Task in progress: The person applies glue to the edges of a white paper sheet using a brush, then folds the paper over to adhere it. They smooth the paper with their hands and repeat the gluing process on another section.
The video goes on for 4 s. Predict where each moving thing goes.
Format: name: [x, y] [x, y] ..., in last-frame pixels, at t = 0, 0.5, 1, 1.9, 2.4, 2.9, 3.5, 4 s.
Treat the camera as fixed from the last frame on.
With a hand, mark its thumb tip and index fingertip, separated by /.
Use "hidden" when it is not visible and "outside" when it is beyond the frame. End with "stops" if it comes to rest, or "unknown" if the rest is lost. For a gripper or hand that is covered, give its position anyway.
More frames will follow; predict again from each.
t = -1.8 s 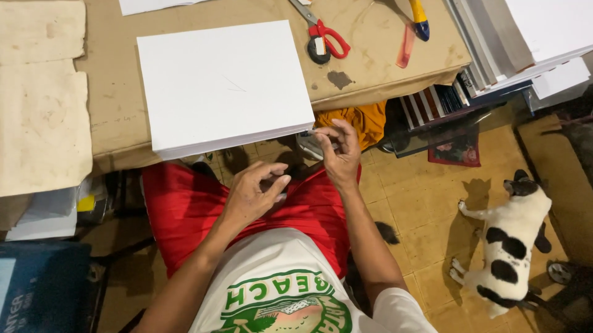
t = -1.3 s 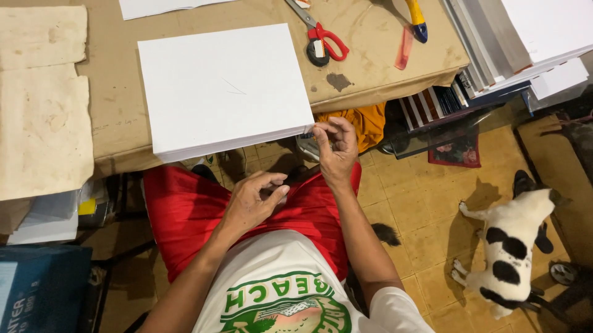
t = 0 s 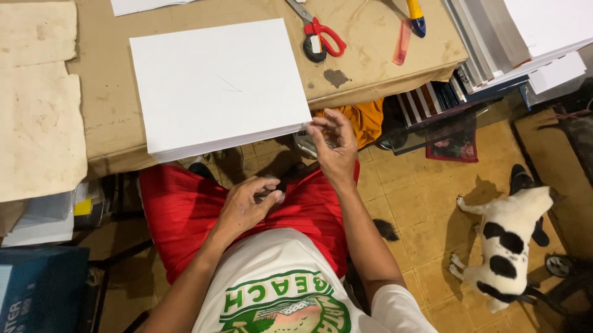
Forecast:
small white adhesive strip: [315, 43] [315, 43] [300, 81] [271, 153] [252, 169] [183, 172] [158, 161] [157, 159]
left hand: [279, 195]/[279, 182] [282, 196]/[281, 185] [275, 196]/[280, 185] [267, 168]/[257, 155] [243, 173]/[244, 166] [183, 175]/[183, 175] [159, 164]/[153, 157] [160, 161]/[150, 155]
right hand: [309, 127]/[326, 107] [318, 126]/[337, 105] [317, 40]/[320, 20] [281, 161]/[289, 143] [266, 169]/[275, 144] [314, 109]/[325, 93] [342, 57]/[346, 50] [342, 59]/[344, 53]

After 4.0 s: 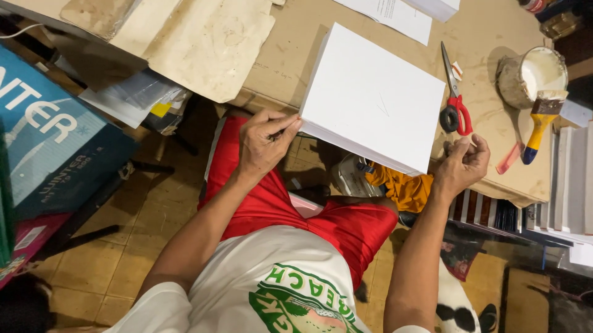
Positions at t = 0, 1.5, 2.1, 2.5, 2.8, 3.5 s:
left hand: [300, 123]/[296, 114] [303, 122]/[300, 115] [292, 120]/[293, 114] [301, 126]/[296, 119] [302, 128]/[298, 115] [288, 96]/[291, 82]

